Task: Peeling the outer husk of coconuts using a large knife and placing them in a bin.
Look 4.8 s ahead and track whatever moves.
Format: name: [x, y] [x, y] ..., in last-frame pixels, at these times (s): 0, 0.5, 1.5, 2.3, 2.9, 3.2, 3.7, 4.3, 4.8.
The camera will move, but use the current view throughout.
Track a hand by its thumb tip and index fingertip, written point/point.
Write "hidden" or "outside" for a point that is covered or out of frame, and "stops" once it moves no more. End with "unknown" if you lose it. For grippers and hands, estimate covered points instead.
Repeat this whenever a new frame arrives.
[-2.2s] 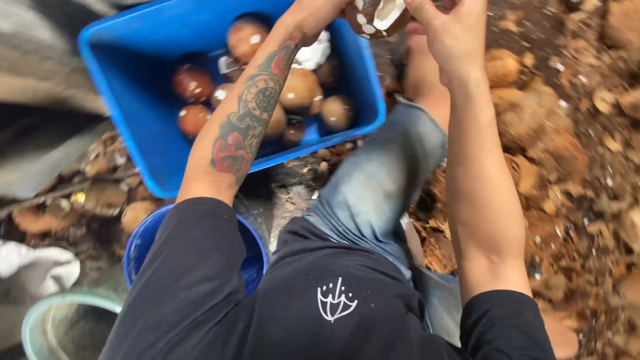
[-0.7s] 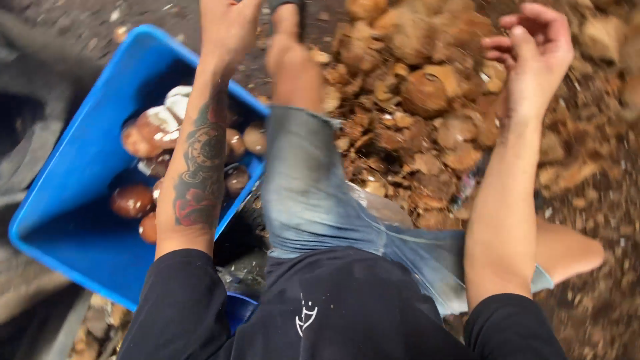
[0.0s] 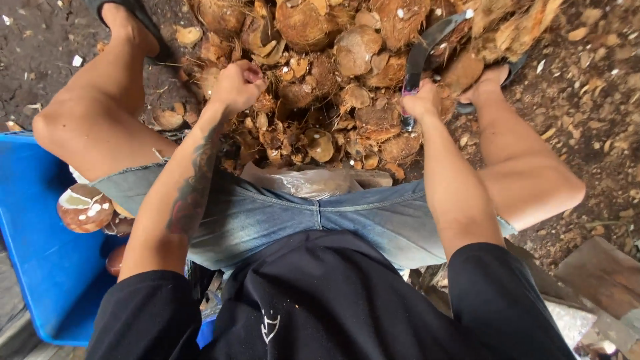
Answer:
large curved knife: [420, 55] [532, 75] [550, 74] [518, 63] [398, 138] [319, 110] outside [338, 14] [338, 14]
whole brown coconut: hidden hidden hidden [346, 119] [265, 98] [274, 114] [253, 105] [267, 133] [260, 145]
left hand: [263, 86]/[264, 80] [347, 136]/[338, 136] [392, 121]/[340, 106] [324, 122]/[324, 102] [234, 71]/[253, 71] [255, 76]/[270, 77] [241, 76]/[265, 75] [262, 107]/[281, 80] [265, 154]/[312, 98]
right hand: [408, 107]/[412, 90] [511, 61]/[514, 48] [561, 43]/[572, 46] [501, 69]/[508, 62] [315, 160]/[321, 168] [325, 146]/[335, 171] [354, 23]/[360, 8] [282, 64]/[283, 114] [272, 23]/[279, 108]

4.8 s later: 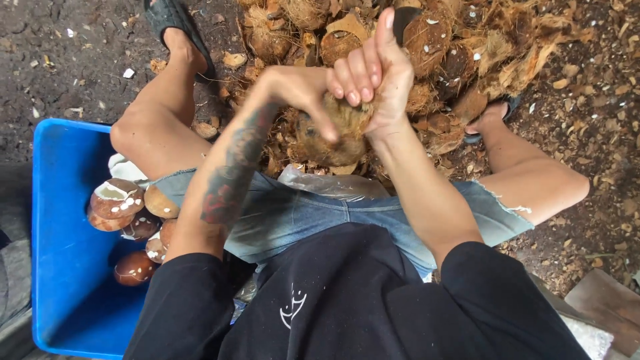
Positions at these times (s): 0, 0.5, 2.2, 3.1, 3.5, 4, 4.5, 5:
large curved knife: [404, 22] [404, 22] [404, 22] [404, 22] [404, 22] [404, 22] [399, 38] [424, 79]
whole brown coconut: [337, 125] [317, 109] [342, 110] [358, 116] [320, 107] [296, 109] [305, 108] [304, 92]
tuft of husk fibre: hidden hidden [368, 87] [434, 65] [613, 73] [526, 61] hidden hidden
left hand: [335, 137]/[369, 102] [300, 84]/[321, 87] [324, 82]/[341, 91] [328, 113]/[336, 109] [343, 99]/[364, 93] [299, 66]/[318, 70] [277, 86]/[298, 85] [267, 70]/[305, 72]
right hand: [392, 15]/[378, 82] [484, 11]/[474, 19] [380, 70]/[375, 75] [479, 31]/[464, 25] outside [544, 59]/[533, 69] [385, 87]/[406, 63] [384, 120]/[389, 115]

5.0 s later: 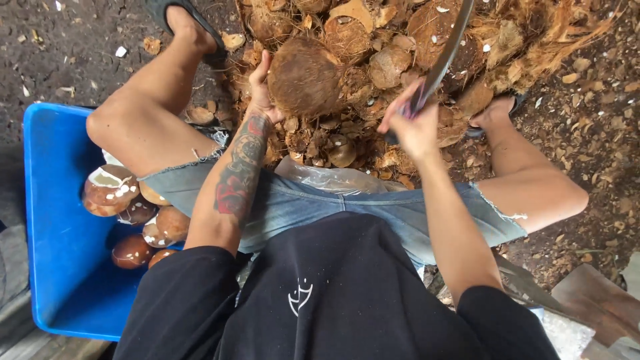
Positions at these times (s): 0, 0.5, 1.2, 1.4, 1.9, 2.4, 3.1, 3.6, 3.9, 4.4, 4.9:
large curved knife: [435, 75] [346, 127] [357, 125] [348, 130] [333, 127] [340, 153] [371, 124] [367, 105] [332, 116] [446, 158] [399, 117]
whole brown coconut: [304, 77] [298, 84] [297, 82] [299, 82] [298, 85] [298, 87] [298, 80] [302, 87] [303, 94] [298, 93] [284, 82]
left hand: [265, 52]/[305, 54] [267, 66]/[293, 64] [270, 67]/[285, 63] [271, 66]/[285, 59] [276, 72]/[290, 60] [278, 71]/[291, 67] [269, 65]/[279, 57] [264, 56]/[295, 55] [280, 65]/[300, 67] [265, 70]/[286, 73] [253, 67]/[259, 54]
right hand: [388, 111]/[394, 107] [351, 164]/[352, 174] [354, 166]/[352, 173] [355, 167]/[357, 172] [346, 164]/[352, 168] [352, 209]/[350, 182] [349, 175]/[352, 178] [359, 158]/[361, 156] [343, 156]/[351, 157] [359, 172]/[363, 177] [362, 172]/[364, 174]

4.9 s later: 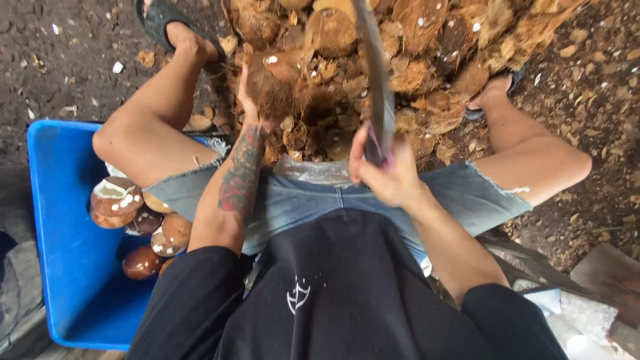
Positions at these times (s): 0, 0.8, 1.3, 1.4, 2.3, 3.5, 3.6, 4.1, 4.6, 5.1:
large curved knife: [378, 95] [336, 113] [428, 133] [327, 108] [374, 88] [337, 106] [355, 132] [343, 107] [466, 135] [399, 77]
whole brown coconut: [275, 84] [288, 87] [284, 84] [281, 85] [278, 85] [294, 92] [291, 90] [286, 88] [287, 93] [282, 83]
left hand: [243, 71]/[249, 59] [244, 69]/[261, 65] [238, 71]/[256, 69] [249, 65]/[269, 62] [245, 63]/[271, 58] [268, 71]/[285, 71] [263, 73]/[281, 69] [256, 74]/[275, 67] [261, 78]/[279, 73] [249, 65]/[278, 59]
right hand: [353, 160]/[355, 162] [339, 153]/[341, 150] [350, 155]/[345, 157] [333, 149]/[340, 161] [355, 148]/[345, 137] [346, 150]/[344, 140] [353, 161]/[353, 166] [344, 148]/[337, 142] [364, 151]/[363, 140] [372, 122]/[367, 128]

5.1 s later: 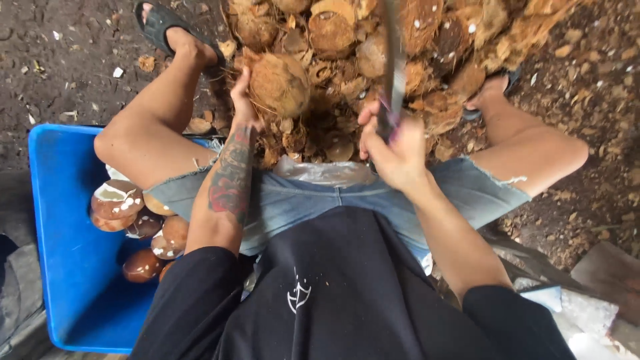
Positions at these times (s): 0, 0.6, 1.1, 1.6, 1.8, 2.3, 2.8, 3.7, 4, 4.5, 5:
large curved knife: [393, 75] [359, 91] [329, 120] [338, 123] [340, 120] [332, 126] [392, 136] [338, 106] [408, 155] [415, 111] [367, 84]
whole brown coconut: [278, 85] [283, 93] [282, 87] [283, 90] [280, 90] [282, 86] [281, 93] [281, 81] [284, 92] [288, 99] [285, 79]
left hand: [244, 68]/[273, 61] [245, 69]/[271, 64] [252, 74]/[268, 65] [249, 75]/[270, 67] [239, 78]/[272, 66] [254, 68]/[278, 65] [253, 75]/[278, 73] [246, 65]/[275, 59] [264, 71]/[279, 73] [262, 75]/[284, 79] [240, 59]/[279, 52]
right hand: [368, 120]/[363, 126] [354, 151]/[351, 138] [330, 158]/[333, 163] [334, 159]/[328, 159] [340, 159]/[338, 165] [335, 162]/[337, 167] [347, 149]/[340, 149] [339, 148]/[338, 150] [351, 139]/[344, 143] [355, 152]/[346, 144] [360, 142]/[356, 135]

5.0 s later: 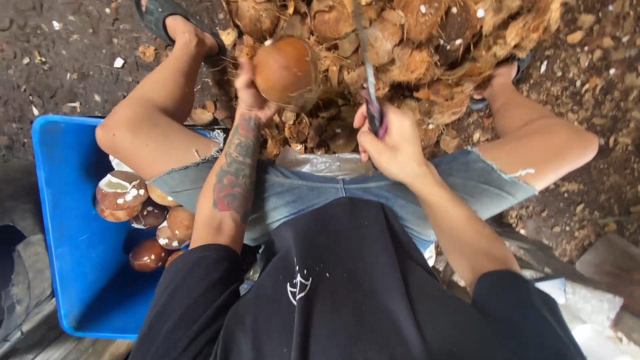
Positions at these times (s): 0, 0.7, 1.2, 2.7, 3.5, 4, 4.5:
large curved knife: [369, 75] [418, 84] [365, 79] [369, 61] [426, 154] [337, 99] [326, 111]
whole brown coconut: [285, 71] [282, 81] [284, 80] [270, 67] [285, 86] [283, 76] [284, 80]
left hand: [240, 51]/[280, 44] [255, 64]/[272, 63] [252, 54]/[279, 53] [237, 57]/[267, 43] [262, 68]/[286, 70] [250, 65]/[276, 56] [250, 64]/[286, 60]
right hand: [362, 135]/[358, 128] [355, 132]/[353, 145] [359, 134]/[352, 128] [358, 115]/[349, 112] [347, 141]/[342, 143] [335, 177]/[332, 173] [341, 156]/[344, 161]

